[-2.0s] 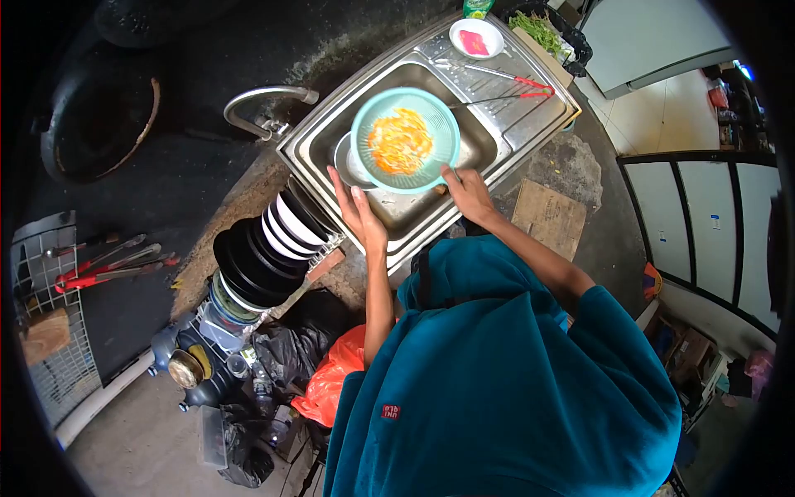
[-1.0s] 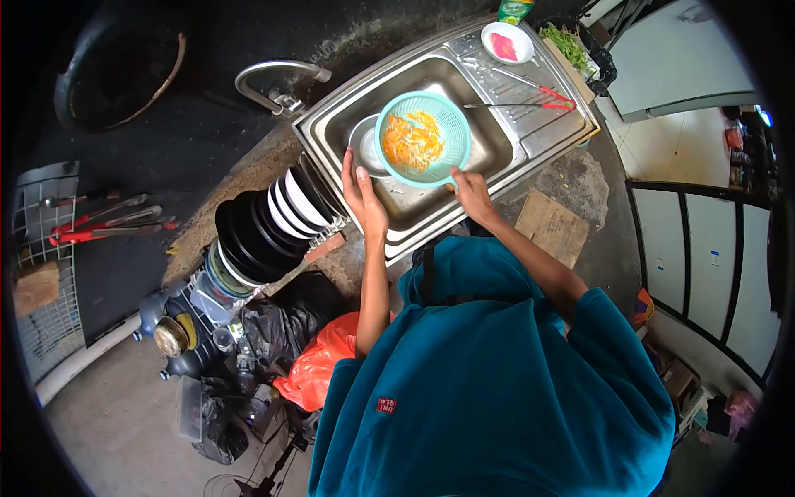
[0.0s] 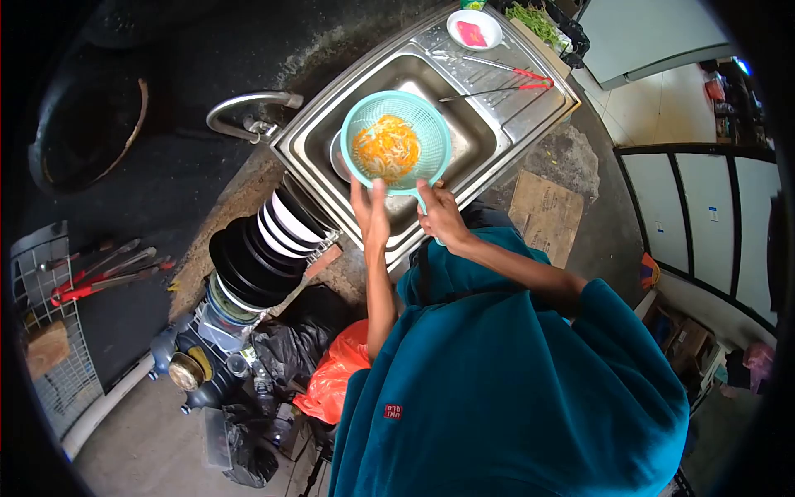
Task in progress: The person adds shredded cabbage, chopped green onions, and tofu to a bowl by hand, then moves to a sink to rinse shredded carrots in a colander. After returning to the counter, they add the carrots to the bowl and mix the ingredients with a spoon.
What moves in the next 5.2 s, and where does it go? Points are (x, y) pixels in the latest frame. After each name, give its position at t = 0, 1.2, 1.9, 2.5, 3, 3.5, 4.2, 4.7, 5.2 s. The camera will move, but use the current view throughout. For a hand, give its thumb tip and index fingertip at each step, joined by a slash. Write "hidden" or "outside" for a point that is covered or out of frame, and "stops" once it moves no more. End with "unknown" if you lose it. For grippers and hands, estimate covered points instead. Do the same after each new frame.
teal plastic colander with handle: (396, 143) (392, 155) (437, 103) (432, 104) (423, 76) (420, 102) (620, 141) (712, 243) (699, 340)
blanched shredded carrots and sprouts: (386, 148) (388, 147) (425, 98) (423, 102) (413, 73) (415, 91) (621, 134) (712, 242) (699, 336)
left hand: (362, 179)/(336, 157) (326, 160)/(332, 139) (343, 183)/(347, 171) (352, 195)/(357, 183) (361, 181)/(367, 171) (358, 174)/(362, 163) (549, 135)/(551, 122) (668, 177)/(658, 175) (705, 234)/(700, 232)
right hand: (425, 176)/(426, 206) (439, 178)/(449, 194) (470, 144)/(472, 171) (466, 140)/(470, 169) (464, 122)/(466, 152) (469, 143)/(466, 158) (640, 183)/(626, 195) (705, 264)/(695, 258) (696, 336)/(692, 329)

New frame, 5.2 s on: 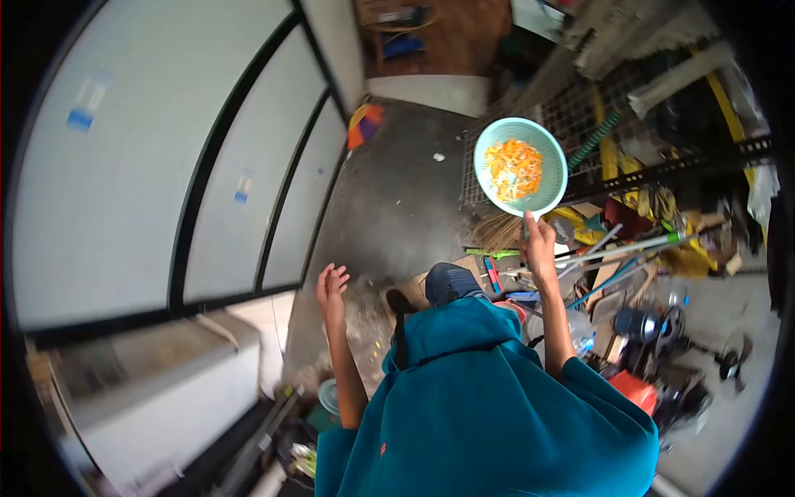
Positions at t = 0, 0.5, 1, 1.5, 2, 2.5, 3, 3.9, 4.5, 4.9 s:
teal plastic colander with handle: (520, 168) (495, 56) outside outside outside outside outside outside outside outside
blanched shredded carrots and sprouts: (513, 170) (492, 56) outside outside outside outside outside outside outside outside
left hand: (333, 270)/(333, 263) (426, 83)/(428, 85) outside/(423, 3) outside outside outside outside outside outside outside
right hand: (529, 210)/(522, 228) (500, 75)/(495, 88) outside outside outside outside outside outside outside outside

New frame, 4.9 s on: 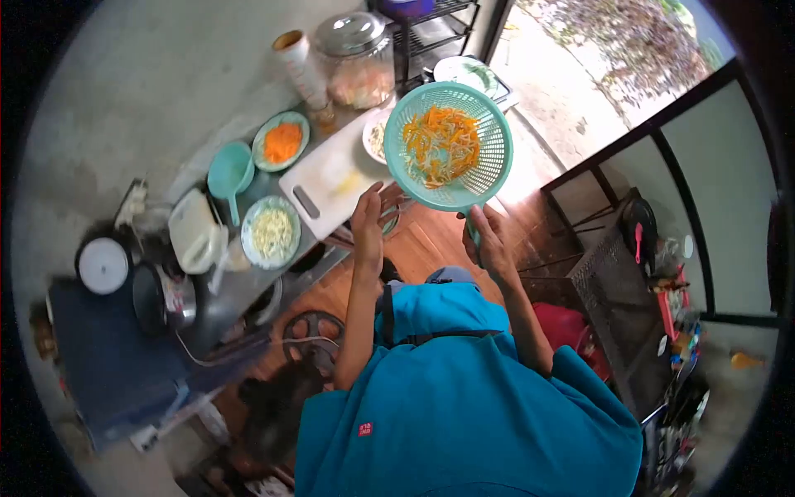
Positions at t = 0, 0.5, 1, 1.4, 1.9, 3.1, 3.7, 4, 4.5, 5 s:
teal plastic colander with handle: (447, 147) (501, 114) (473, 85) (353, 134) (334, 135) (355, 124) (355, 127) (344, 120) (322, 132) (321, 134)
blanched shredded carrots and sprouts: (441, 145) (503, 109) (465, 80) (351, 130) (331, 134) (343, 131) (344, 134) (342, 121) (320, 133) (318, 135)
left hand: (373, 193)/(382, 183) (486, 140)/(491, 160) (461, 100)/(466, 113) (366, 155)/(373, 162) (349, 159)/(347, 163) (366, 150)/(360, 155) (366, 151)/(359, 159) (358, 144)/(357, 150) (337, 156)/(336, 159) (334, 158)/(335, 162)
right hand: (477, 206)/(462, 219) (491, 153)/(479, 167) (498, 72)/(494, 63) (431, 141)/(440, 142) (441, 118)/(437, 117) (362, 130)/(353, 118) (364, 140)/(362, 135) (371, 107)/(370, 99) (399, 124)/(396, 116) (386, 132)/(388, 128)

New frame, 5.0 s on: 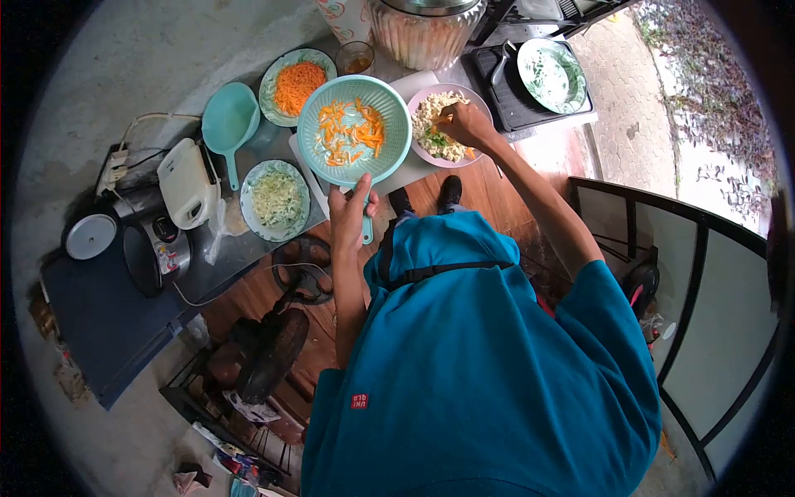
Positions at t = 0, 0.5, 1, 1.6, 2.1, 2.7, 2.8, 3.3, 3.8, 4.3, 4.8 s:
teal plastic colander with handle: (354, 130) (352, 132) (359, 129) (384, 128) (388, 121) (377, 114) (372, 121) (363, 129) (338, 135) (329, 132) (324, 130)
blanched shredded carrots and sprouts: (350, 132) (347, 133) (351, 130) (368, 129) (359, 128) (348, 135) (346, 141) (365, 138) (445, 120) stops
left hand: (367, 176)/(366, 174) (364, 177)/(363, 174) (371, 177)/(372, 175) (397, 178)/(387, 170) (398, 174)/(389, 168) (385, 170)/(368, 162) (382, 172)/(364, 167) (375, 177)/(369, 172) (358, 176)/(355, 173) (350, 173)/(350, 174) (343, 172)/(341, 172)
right hand: (439, 124)/(442, 115) (463, 127)/(459, 121) (472, 121)/(462, 114) (396, 146)/(387, 103) (371, 123)/(366, 97) (353, 146)/(370, 113) (348, 149)/(363, 119) (377, 143)/(371, 125) (449, 107)/(445, 101) (456, 116)/(454, 109) (464, 126)/(460, 115)

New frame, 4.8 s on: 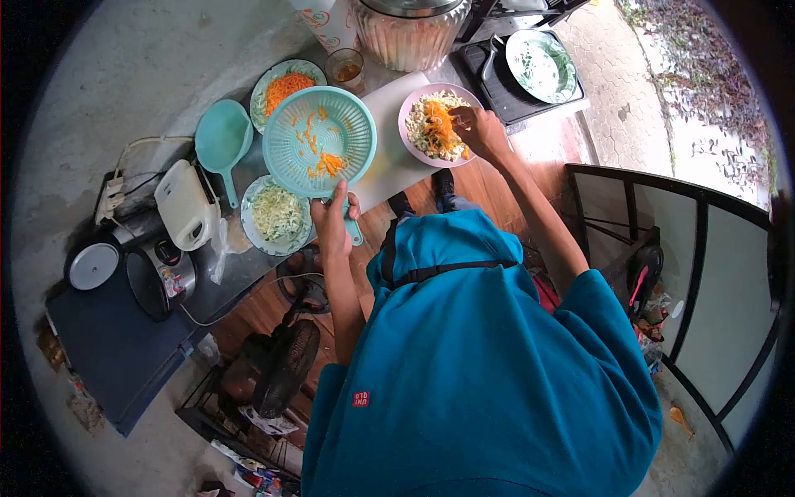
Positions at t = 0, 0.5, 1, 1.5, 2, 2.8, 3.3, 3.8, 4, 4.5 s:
teal plastic colander with handle: (319, 142) (336, 140) (357, 138) (369, 131) (365, 133) (379, 136) (364, 138) (258, 157) (206, 161) (203, 145)
left hand: (343, 182)/(341, 182) (359, 186)/(355, 184) (376, 186)/(374, 186) (387, 184)/(383, 179) (384, 183)/(379, 179) (400, 186)/(379, 175) (389, 186)/(383, 183) (286, 194)/(290, 196) (224, 193)/(231, 193) (201, 166)/(214, 176)
right hand: (458, 125)/(454, 114) (450, 129)/(452, 118) (464, 130)/(464, 121) (458, 124)/(469, 114) (464, 122)/(463, 106) (365, 158)/(375, 141) (396, 141)/(392, 131) (458, 106)/(457, 107) (452, 91)/(461, 99) (457, 112)/(469, 123)

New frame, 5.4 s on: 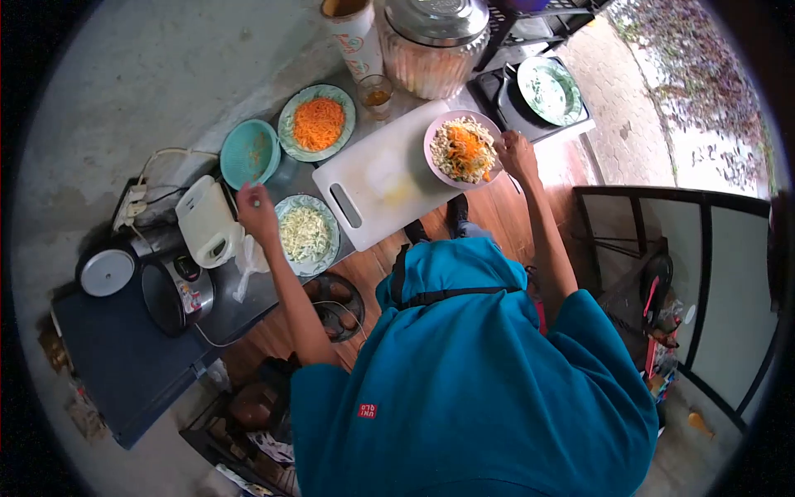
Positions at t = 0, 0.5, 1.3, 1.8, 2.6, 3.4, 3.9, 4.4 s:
metal spoon: (512, 179) (501, 151) (496, 144) (499, 137) (485, 126) (480, 142) (489, 148) (486, 143)
left hand: (260, 185)/(251, 183) (446, 191)/(433, 183) (449, 179)/(441, 172) (437, 183)/(429, 173) (434, 177)/(426, 166) (439, 180)/(428, 170) (463, 186)/(434, 179) (444, 184)/(434, 179)
right hand: (495, 142)/(505, 137) (512, 164)/(513, 157) (521, 156)/(509, 147) (524, 146)/(511, 138) (513, 130)/(498, 122) (507, 149)/(489, 139) (519, 163)/(504, 150) (507, 163)/(497, 149)

